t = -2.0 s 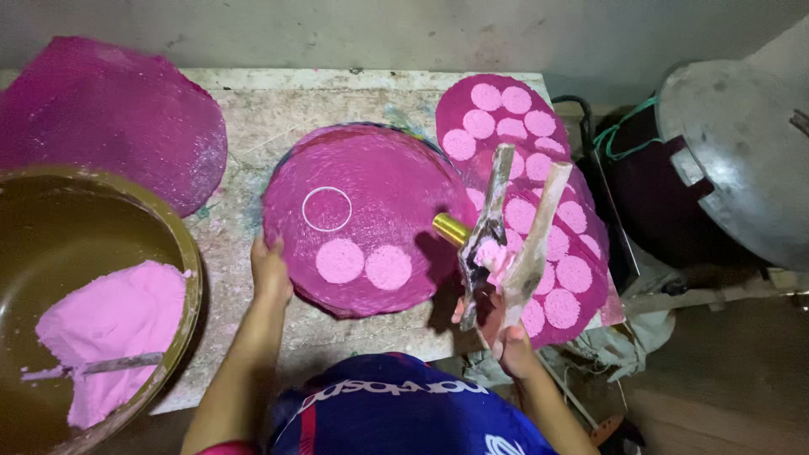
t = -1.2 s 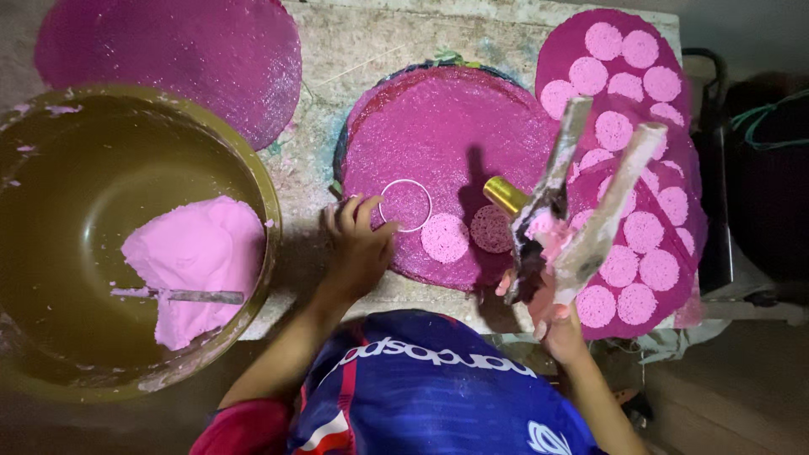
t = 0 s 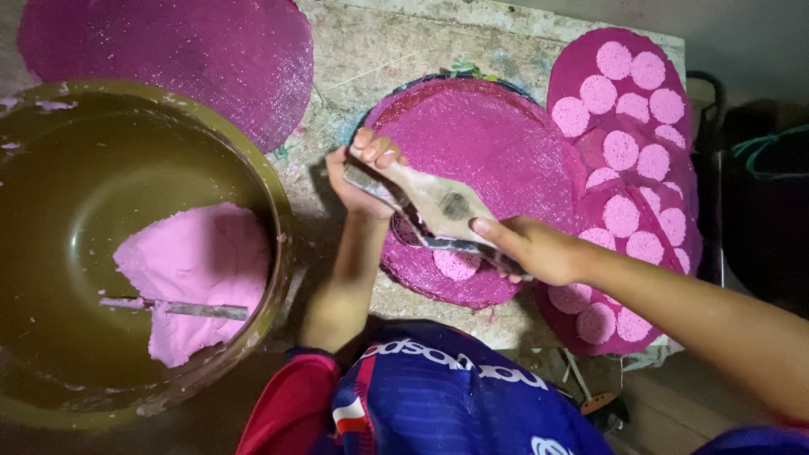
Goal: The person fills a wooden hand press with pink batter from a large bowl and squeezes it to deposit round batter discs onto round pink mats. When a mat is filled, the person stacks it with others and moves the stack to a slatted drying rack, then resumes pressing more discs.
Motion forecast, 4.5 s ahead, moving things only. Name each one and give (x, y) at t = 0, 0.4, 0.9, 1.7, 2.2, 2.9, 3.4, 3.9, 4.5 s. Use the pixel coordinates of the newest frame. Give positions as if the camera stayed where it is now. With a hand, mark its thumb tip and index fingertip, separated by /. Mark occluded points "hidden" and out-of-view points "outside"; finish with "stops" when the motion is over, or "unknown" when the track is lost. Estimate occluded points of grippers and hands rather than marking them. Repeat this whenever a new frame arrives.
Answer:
wooden hand press: (442, 212) (428, 193) (442, 188) (497, 179) (589, 219) (555, 213) (442, 221) (403, 185) (402, 171)
white ring mold: (407, 230) (407, 230) (407, 230) (417, 219) (402, 166) (397, 192) (400, 199) (403, 208) (403, 208)
left hand: (344, 147)/(357, 152) (326, 117)/(347, 125) (345, 125)/(366, 128) (410, 231)/(404, 173) (400, 196)/(373, 127) (393, 215)/(392, 209) (328, 129)/(391, 123) (272, 124)/(314, 138) (273, 108)/(313, 126)
right hand: (483, 220)/(492, 269) (464, 215)/(467, 220) (481, 207)/(492, 235) (551, 247)/(500, 244) (619, 278)/(557, 248) (586, 272)/(527, 247) (494, 227)/(482, 267) (434, 195)/(443, 207) (433, 186)/(451, 196)

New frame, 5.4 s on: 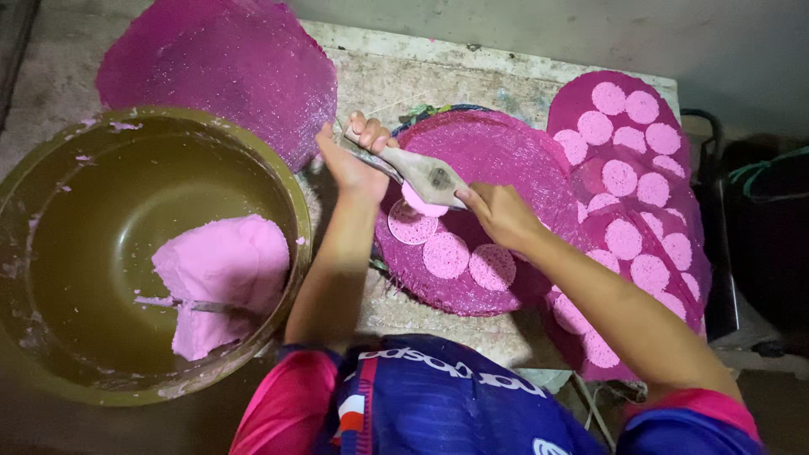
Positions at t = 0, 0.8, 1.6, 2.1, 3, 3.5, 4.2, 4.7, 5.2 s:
wooden hand press: (426, 178) (483, 162) (576, 229) (463, 249) (201, 192) (132, 259) (204, 430) (161, 305) (127, 276)
white ring mold: (412, 221) (412, 221) (400, 214) (435, 170) stops
thin spatula stick: (200, 306) (200, 306) (200, 306) (200, 306) (200, 306) (200, 306) (200, 306) (241, 291) (265, 282)
left hand: (325, 120)/(357, 129) (376, 212)/(375, 180) (393, 238)/(388, 175) (471, 252)/(485, 226) (180, 165)/(187, 165) (193, 275)/(200, 260) (184, 408)/(228, 386) (155, 343)/(181, 337) (158, 294)/(155, 284)
right hand: (460, 191)/(473, 206) (511, 197)/(489, 214) (584, 272)/(534, 274) (502, 296)/(514, 258) (308, 245)/(283, 227) (244, 250)/(227, 200) outside/(247, 442) (278, 262)/(249, 259) (306, 295)/(299, 278)

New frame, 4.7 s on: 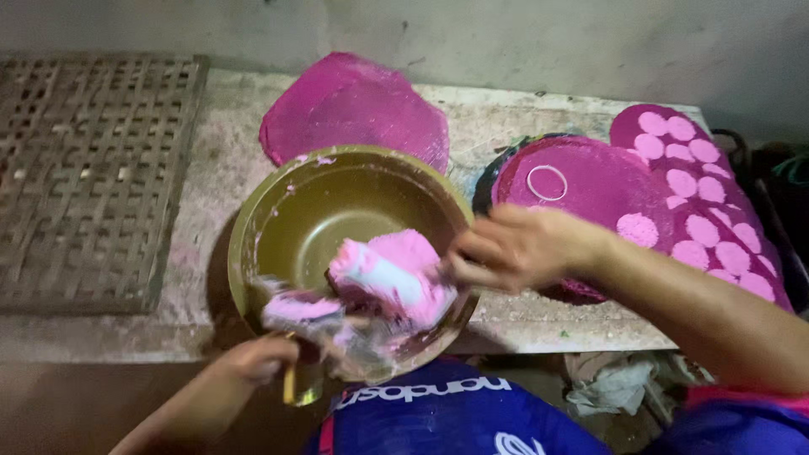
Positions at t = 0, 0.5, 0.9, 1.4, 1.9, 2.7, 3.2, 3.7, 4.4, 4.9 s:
wooden hand press: (341, 310) (289, 294) (288, 294) (287, 287) (320, 264) (312, 239) (315, 222) (358, 244) (334, 264) (329, 260)
thin spatula stick: (379, 306) (373, 307) (382, 310) (394, 315) (409, 279) (336, 221) (384, 235) (401, 243) (391, 256) (388, 263)
left hand: (309, 359)/(327, 354) (313, 311)/(315, 299) (320, 310)/(314, 298) (317, 295)/(313, 291) (339, 277)/(312, 242) (320, 242)/(299, 219) (333, 230)/(307, 197) (345, 245)/(329, 195) (355, 287)/(346, 256) (343, 275)/(323, 226)
right hand: (470, 250)/(453, 247) (414, 314)/(403, 300) (378, 273)/(369, 263) (417, 342)/(422, 319) (460, 282)/(438, 266) (407, 259)/(382, 220) (408, 252)/(397, 230) (420, 250)/(410, 249) (444, 250)/(427, 244) (444, 274)/(431, 257)

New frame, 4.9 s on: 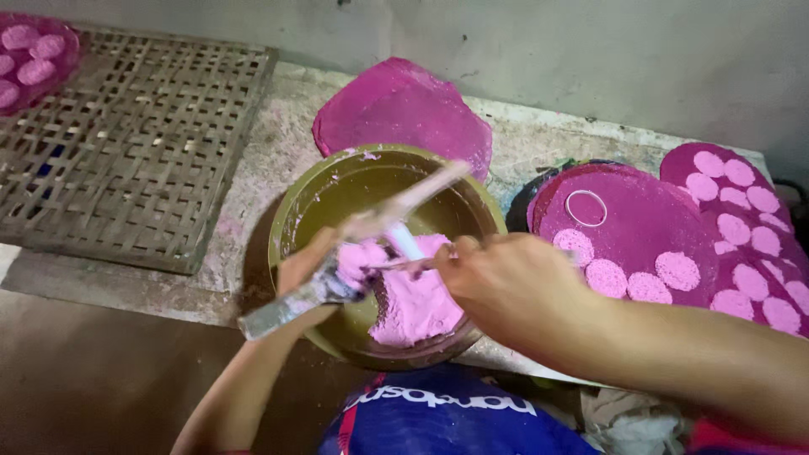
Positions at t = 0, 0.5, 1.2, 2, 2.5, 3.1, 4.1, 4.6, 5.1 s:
wooden hand press: (358, 253) (316, 219) (336, 207) (501, 278) (511, 341) (628, 303) (670, 293) (693, 318) (691, 322)
white ring mold: (587, 209) (587, 209) (587, 209) (587, 209) (587, 209) (587, 209) (587, 209) (573, 276) (564, 285)
thin spatula stick: (415, 264) (407, 224) (396, 249) (423, 273) (440, 288) stops
round pink mat with batter discs: (624, 245) (624, 245) (624, 245) (624, 245) (624, 245) (592, 250) (605, 241) stops
left hand: (369, 270)/(358, 220) (350, 236)/(332, 201) (361, 221)/(311, 168) (451, 332)/(466, 309) (517, 356)/(520, 327) (517, 200)/(496, 180) (533, 311)/(514, 250) (554, 313)/(557, 261) (553, 316)/(554, 261)
right hand: (468, 283)/(457, 264) (465, 268)/(446, 229) (412, 267)/(404, 243) (572, 240)/(511, 188) (585, 373)/(582, 352) (648, 401)/(621, 335) (672, 368)/(628, 325) (689, 390)/(651, 343) (686, 396)/(649, 347)

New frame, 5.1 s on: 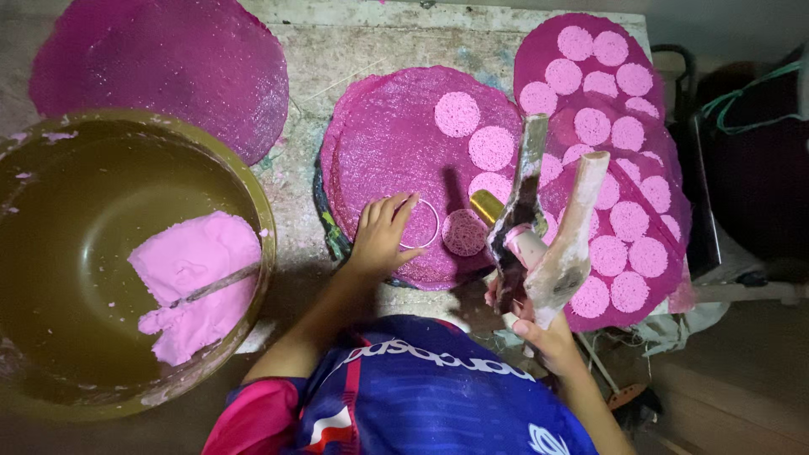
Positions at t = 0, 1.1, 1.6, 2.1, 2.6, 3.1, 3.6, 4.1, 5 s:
wooden hand press: (537, 243) (457, 220) (442, 217) (426, 197) (438, 193) (444, 188) (593, 207) (608, 222) (447, 177)
white ring mold: (415, 224) (415, 228) (415, 228) (415, 228) (415, 228) (415, 228) (417, 223) (440, 182) (442, 190)
left hand: (423, 251)/(414, 194) (359, 161)/(372, 152) (356, 153)/(368, 155) (340, 127)/(354, 136) (355, 124)/(372, 128) (368, 135)/(388, 125) (414, 256)/(415, 180) (441, 212)/(437, 140) (347, 104)/(373, 123)
right hand: (519, 326)/(505, 271) (510, 237)/(506, 285) (486, 234)/(498, 275) (466, 228)/(474, 256) (483, 218)/(493, 253) (495, 233)/(471, 224) (616, 277)/(568, 236) (620, 289)/(573, 250) (481, 192)/(501, 232)

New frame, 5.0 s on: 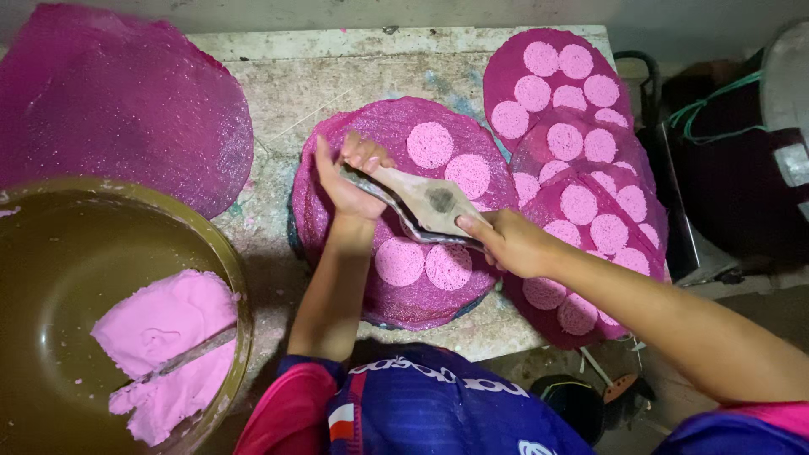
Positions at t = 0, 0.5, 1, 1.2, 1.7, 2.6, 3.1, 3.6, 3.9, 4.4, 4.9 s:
wooden hand press: (427, 205) (431, 185) (438, 183) (433, 185) (452, 174) (511, 222) (374, 420) (156, 422) (120, 346) outside (188, 309)
white ring mold: (423, 217) (424, 220) (424, 220) (424, 220) (422, 218) (391, 174) stops
thin spatula stick: (181, 360) (181, 360) (181, 360) (181, 360) (181, 360) (181, 360) (181, 360) (181, 360) (203, 355) (232, 347) hidden
left hand: (318, 138)/(346, 156) (323, 114)/(348, 138) (340, 124)/(359, 141) (335, 121)/(355, 137) (404, 201)/(397, 165) (449, 255)/(456, 196) (338, 399)/(359, 388) (115, 427)/(148, 400) (145, 382)/(174, 369) outside (216, 329)/(214, 292)
right hand: (463, 219)/(486, 254) (460, 205)/(475, 208) (471, 200)/(486, 215) (465, 200)/(482, 214) (501, 218)/(485, 222) (530, 279)/(519, 265) outside/(433, 402) (336, 417)/(334, 389) (221, 283)/(169, 268) (279, 329)/(275, 326) (207, 367)/(201, 344)

